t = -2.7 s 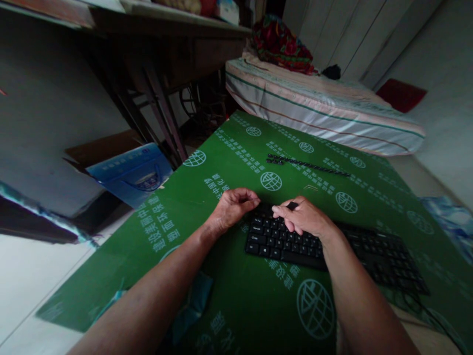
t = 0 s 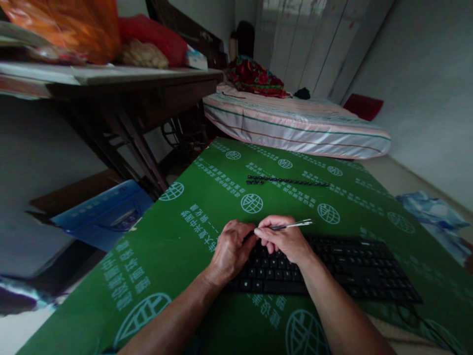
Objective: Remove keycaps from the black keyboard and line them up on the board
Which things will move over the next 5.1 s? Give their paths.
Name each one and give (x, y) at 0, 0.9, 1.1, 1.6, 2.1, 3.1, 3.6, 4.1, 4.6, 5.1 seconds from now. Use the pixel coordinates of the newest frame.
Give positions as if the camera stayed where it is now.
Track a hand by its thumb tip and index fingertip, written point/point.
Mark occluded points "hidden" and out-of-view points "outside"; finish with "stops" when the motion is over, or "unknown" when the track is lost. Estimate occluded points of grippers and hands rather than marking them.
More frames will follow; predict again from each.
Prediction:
wire keycap puller with black handle: (279, 228) (282, 222) (283, 221) (266, 233) (270, 219) (271, 188) stops
black keycap: hidden (246, 227) (246, 224) (246, 224) (253, 214) (264, 185) stops
left hand: (257, 235)/(259, 239) (250, 229)/(247, 227) (250, 229)/(246, 227) (249, 228)/(246, 227) (245, 225)/(241, 218) (245, 225)/(244, 226) stops
right hand: (257, 231)/(258, 234) (265, 215)/(257, 210) (267, 213)/(258, 206) (253, 231)/(244, 226) (258, 216)/(253, 212) (266, 187)/(264, 185) stops

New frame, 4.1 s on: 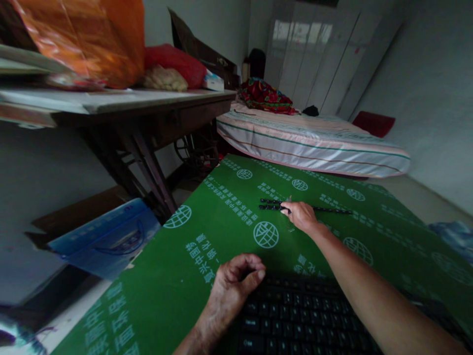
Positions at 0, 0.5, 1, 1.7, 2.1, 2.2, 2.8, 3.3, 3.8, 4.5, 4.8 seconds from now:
wire keycap puller with black handle: (289, 212) (289, 212) (289, 212) (334, 244) (337, 262) (338, 266) (313, 282) (303, 282) (307, 279) (302, 274) (301, 274)
left hand: (267, 274)/(264, 270) (266, 274)/(263, 270) (267, 273)/(263, 270) (268, 275)/(264, 269) (271, 279)/(268, 269) (271, 279)/(269, 269) (275, 280)/(272, 271) (275, 280)/(273, 274) (287, 300)/(294, 287) (293, 296)/(295, 295) (292, 295)/(295, 296)
right hand: (283, 211)/(281, 207) (283, 211)/(281, 208) (283, 212)/(281, 207) (318, 235)/(306, 238) (313, 260)/(317, 271) (312, 265)/(315, 275) (289, 283)/(301, 303) (283, 283)/(299, 303) (289, 282)/(294, 295) (293, 282)/(289, 279) (292, 281)/(287, 276)

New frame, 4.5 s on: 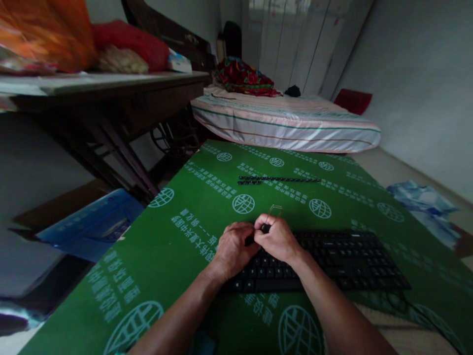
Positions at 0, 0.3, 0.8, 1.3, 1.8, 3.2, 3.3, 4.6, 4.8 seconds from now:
wire keycap puller with black handle: (265, 228) (265, 228) (266, 226) (267, 225) (270, 224) (277, 216) (274, 214) (276, 236) (276, 234)
left hand: (258, 244)/(260, 244) (258, 244)/(260, 245) (256, 243)/(261, 241) (258, 243)/(261, 239) (260, 241)/(263, 238) (259, 233)/(259, 229) (260, 231)/(259, 229) (264, 232)/(260, 226) (265, 233)/(260, 225)
right hand: (258, 234)/(255, 233) (258, 234)/(254, 231) (258, 233)/(255, 231) (259, 232)/(256, 231) (260, 232)/(258, 231) (259, 221)/(260, 222) (257, 219)/(258, 222) (259, 231)/(256, 229) (264, 225)/(258, 222)

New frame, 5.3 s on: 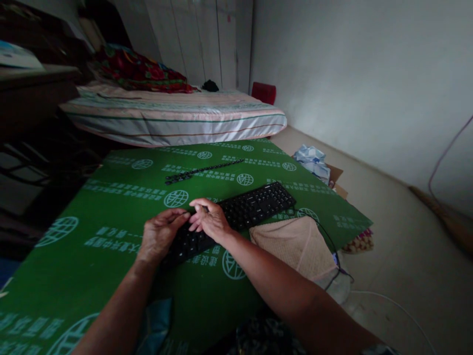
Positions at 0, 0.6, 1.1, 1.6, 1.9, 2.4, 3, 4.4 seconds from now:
wire keycap puller with black handle: (205, 210) (200, 214) (193, 216) (193, 216) (191, 216) (192, 216) (205, 190) (200, 182)
black keycap: (188, 213) (185, 211) (185, 210) (183, 211) (172, 212) (165, 216) (186, 189) (182, 181)
left hand: (189, 216)/(186, 213) (187, 214)/(184, 213) (185, 214)/(181, 212) (184, 215)/(180, 214) (178, 216)/(178, 217) (176, 218)/(176, 219) (147, 221)/(149, 223) (154, 225)/(160, 226)
right hand: (195, 204)/(188, 204) (192, 217)/(186, 211) (183, 221)/(178, 210) (180, 219)/(177, 214) (179, 222)/(176, 216) (177, 223)/(175, 220) (201, 193)/(197, 190) (196, 186)/(192, 183)

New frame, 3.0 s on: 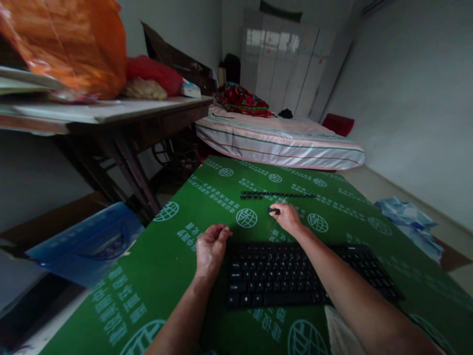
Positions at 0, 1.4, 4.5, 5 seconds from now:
wire keycap puller with black handle: (277, 212) (270, 200) hidden hidden
black keycap: (271, 210) (265, 199) stops
left hand: (230, 228)/(229, 230) (232, 233)/(234, 235) (237, 240)/(240, 240) (238, 238)/(240, 239)
right hand: (272, 213)/(269, 209) (266, 202)/(263, 198) unknown

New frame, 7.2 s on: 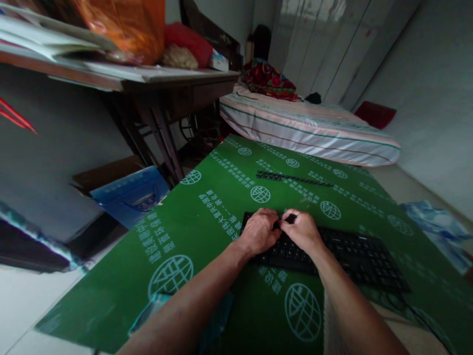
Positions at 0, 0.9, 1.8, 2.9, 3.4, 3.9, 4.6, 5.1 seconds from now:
wire keycap puller with black handle: (291, 218) (290, 219) (297, 216) (300, 218) (291, 223) (291, 224) (300, 203) (291, 189)
black keycap: hidden hidden hidden (276, 213) (276, 213) (276, 215) (289, 197) (285, 187)
left hand: (277, 230)/(281, 227) (278, 229)/(284, 228) (277, 223)/(282, 221) (277, 217)/(276, 215) (278, 218)/(277, 215) (279, 219)/(276, 212) (247, 198)/(246, 199) (246, 201)/(247, 204)
right hand: (280, 222)/(280, 222) (284, 223)/(283, 220) (283, 214)/(287, 217) (286, 213)/(284, 211) (279, 221)/(275, 212) (280, 220)/(274, 214) (288, 202)/(287, 197) (286, 190)/(284, 187)

